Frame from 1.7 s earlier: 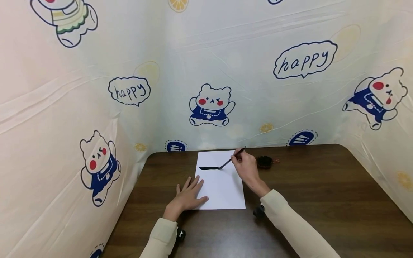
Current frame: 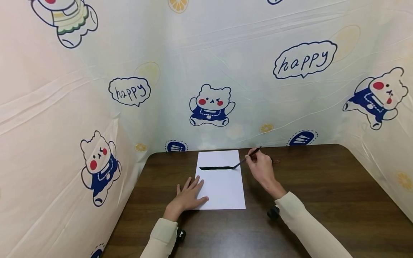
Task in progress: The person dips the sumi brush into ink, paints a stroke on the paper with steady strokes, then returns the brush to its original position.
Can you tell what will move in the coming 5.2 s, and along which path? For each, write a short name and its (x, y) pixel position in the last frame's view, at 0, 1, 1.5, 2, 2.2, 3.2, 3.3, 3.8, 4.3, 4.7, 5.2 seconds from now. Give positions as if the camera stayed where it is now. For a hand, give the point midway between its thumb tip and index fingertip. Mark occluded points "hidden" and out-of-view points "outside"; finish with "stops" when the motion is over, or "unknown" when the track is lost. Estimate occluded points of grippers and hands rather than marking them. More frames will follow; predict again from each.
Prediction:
dark slender sumi brush: (247, 157) (252, 156) (253, 156) (255, 156) (255, 156) (261, 153) (262, 152) (266, 150) (269, 149) (275, 149) (280, 148)
right hand: (242, 156) (246, 155) (247, 155) (249, 155) (250, 154) (255, 151) (255, 151) (260, 149) (265, 148) (270, 147) (275, 146)

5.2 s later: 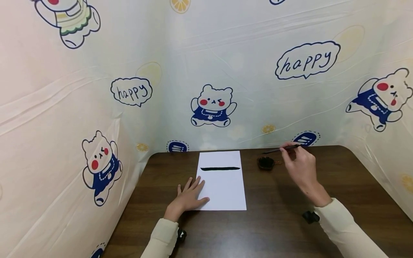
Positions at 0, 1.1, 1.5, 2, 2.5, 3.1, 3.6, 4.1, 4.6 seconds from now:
dark slender sumi brush: (281, 149) (287, 153) (287, 155) (285, 160) (283, 163) (282, 169) (281, 175) (281, 178) (280, 181)
right hand: (277, 148) (280, 152) (279, 157) (279, 164) (278, 168) (277, 178) (277, 183) (276, 185) (275, 188)

